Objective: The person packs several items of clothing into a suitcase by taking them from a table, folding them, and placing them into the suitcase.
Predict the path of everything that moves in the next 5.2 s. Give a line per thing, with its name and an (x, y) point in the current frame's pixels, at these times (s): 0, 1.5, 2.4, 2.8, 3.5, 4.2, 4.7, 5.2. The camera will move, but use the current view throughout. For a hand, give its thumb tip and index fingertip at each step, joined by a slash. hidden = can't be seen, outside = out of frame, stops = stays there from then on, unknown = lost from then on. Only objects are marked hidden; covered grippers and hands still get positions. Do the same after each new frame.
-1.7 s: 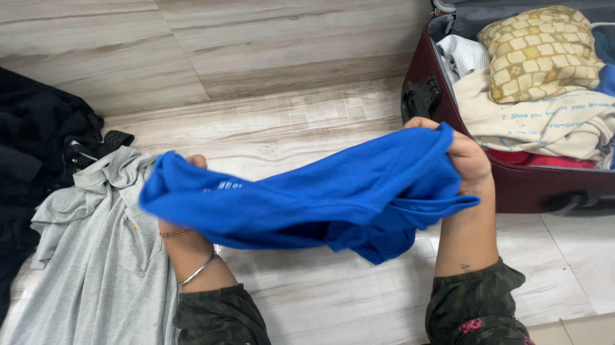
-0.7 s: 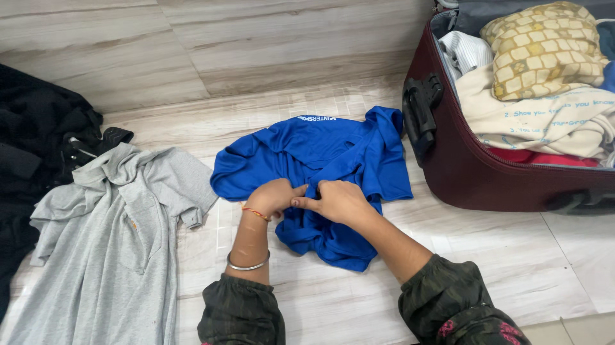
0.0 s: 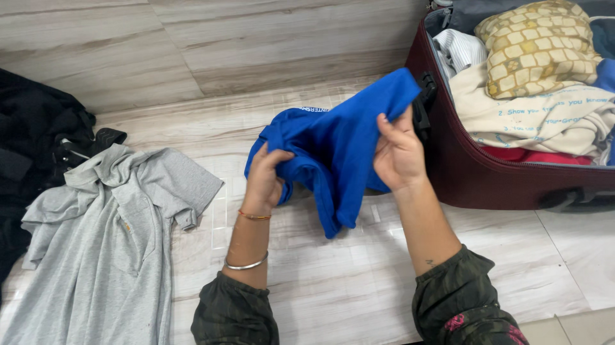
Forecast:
royal blue T-shirt with white lettering: (332, 149) (306, 163) (314, 166) (271, 179) (291, 175) (257, 214) (161, 261) (77, 263)
left hand: (290, 150)/(291, 135) (289, 153)/(280, 130) (246, 233)/(253, 209) (250, 191)/(220, 158) (313, 181)/(300, 158) (245, 285)/(233, 236) outside/(117, 334) (129, 323)/(81, 303)
right hand: (382, 117)/(390, 86) (314, 163)/(317, 201) (349, 157)/(358, 131) (331, 147)/(351, 111) (316, 184)/(322, 136) (313, 175)/(296, 160) (204, 198)/(206, 185) (156, 226)/(113, 181)

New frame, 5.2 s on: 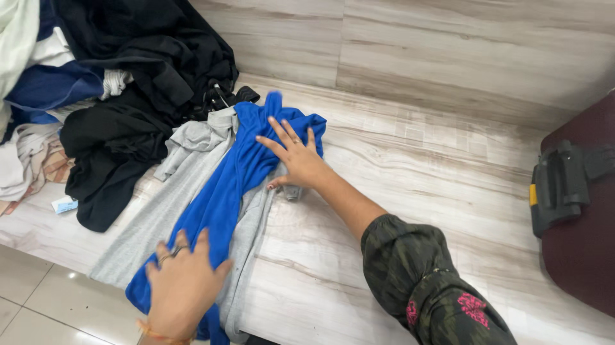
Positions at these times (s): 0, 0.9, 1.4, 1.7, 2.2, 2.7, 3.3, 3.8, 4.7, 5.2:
royal blue T-shirt with white lettering: (226, 196) (239, 201) (328, 179) stops
lighter blue polo shirt: outside outside outside outside outside outside outside (399, 146) (474, 237) (450, 212)
left hand: (230, 264)/(201, 229) (286, 157)/(270, 132) (412, 155)/(410, 129) outside outside outside outside (406, 160)/(429, 141) (443, 205)/(436, 183) (419, 181)/(408, 164)
right hand: (271, 191)/(258, 139) (332, 190)/(340, 173) (540, 243)/(539, 237) outside outside outside outside (513, 218)/(498, 206) (516, 213)/(528, 197) (503, 219)/(500, 209)

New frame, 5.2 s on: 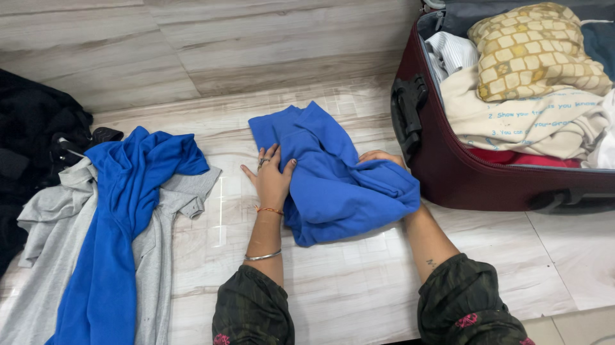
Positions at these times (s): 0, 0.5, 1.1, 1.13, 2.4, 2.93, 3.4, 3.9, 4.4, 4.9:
lighter blue polo shirt: (332, 177) (317, 181) (301, 163) (301, 163) (281, 186) (282, 167) (284, 191) (293, 198) (316, 182) (310, 208)
left hand: (295, 161)/(282, 148) (305, 155)/(298, 141) (354, 136)/(341, 124) (358, 141)/(343, 126) (191, 168)/(203, 148) (199, 164)/(211, 144) (247, 168)/(268, 155) (264, 176)/(288, 167) (271, 159)/(296, 162) (252, 166)/(263, 164)
right hand: (365, 169)/(361, 161) (327, 186)/(329, 172) (314, 163)/(325, 154) (313, 164)/(323, 152) (296, 195)/(311, 171) (323, 150)/(324, 149) (353, 137)/(356, 137) (320, 150)/(346, 125) (351, 143)/(354, 148) (342, 195)/(362, 192)

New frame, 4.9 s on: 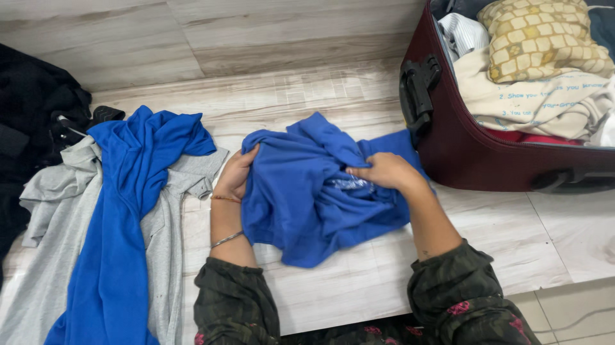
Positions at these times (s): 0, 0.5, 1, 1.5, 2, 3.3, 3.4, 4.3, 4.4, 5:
lighter blue polo shirt: (317, 187) (316, 211) (313, 165) (333, 215) stops
left hand: (258, 145)/(268, 143) (123, 175)/(152, 152) (279, 129)/(259, 99) (321, 168)/(317, 166) (313, 149)/(316, 135) (313, 145)/(323, 126) (318, 144)/(323, 121) (319, 135)/(320, 127) (319, 135)/(318, 129) (319, 136)/(315, 130)
right hand: (349, 174)/(368, 172) (474, 176)/(459, 170) (336, 158)/(343, 133) (350, 205)/(362, 186) (322, 155)/(330, 139) (322, 146)/(329, 143) (324, 140)/(328, 136) (326, 130)/(329, 129) (327, 129)/(329, 127) (318, 135)/(324, 130)

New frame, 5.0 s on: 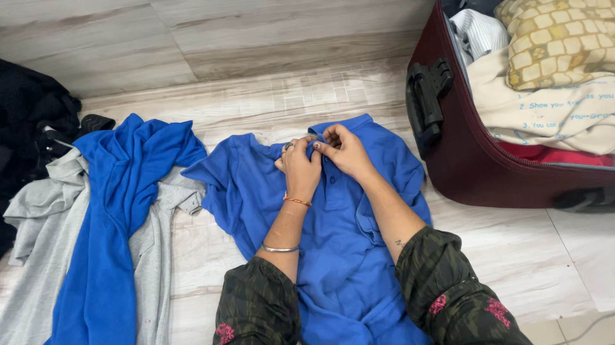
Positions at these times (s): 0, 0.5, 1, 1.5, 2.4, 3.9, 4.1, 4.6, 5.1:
left hand: (319, 147)/(314, 140) (323, 144)/(315, 140) (322, 140)/(313, 140) (322, 149)/(317, 144) (328, 142)/(321, 141) (333, 143)/(326, 142) (320, 140)/(316, 136) stops
right hand: (318, 145)/(324, 140) (326, 138)/(331, 136) (324, 133)/(329, 133) (327, 141)/(328, 139) (334, 128)/(336, 129) (334, 128)/(332, 131) (327, 139)/(327, 133) (324, 139)/(325, 134) (332, 132)/(332, 128)

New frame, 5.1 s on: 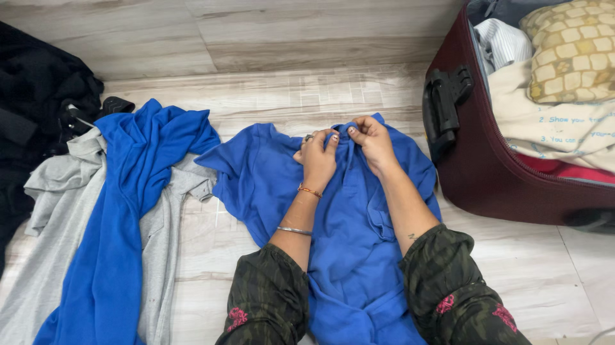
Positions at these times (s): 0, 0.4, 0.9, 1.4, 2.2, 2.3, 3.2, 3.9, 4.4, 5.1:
left hand: (336, 137)/(336, 134) (330, 137)/(323, 123) (348, 149)/(347, 139) (346, 149)/(341, 143) (350, 151)/(348, 143) (351, 149)/(347, 143) (353, 145)/(348, 139) (357, 151)/(355, 145) (346, 137)/(343, 129) (361, 154)/(358, 145)
right hand: (347, 131)/(347, 127) (352, 124)/(356, 123) (356, 122)/(360, 121) (347, 135)/(356, 133) (354, 149)/(358, 143) (355, 147)/(359, 142) (360, 140)/(360, 135) (365, 139)/(367, 136) (367, 134)/(371, 131) (374, 129)/(379, 127)

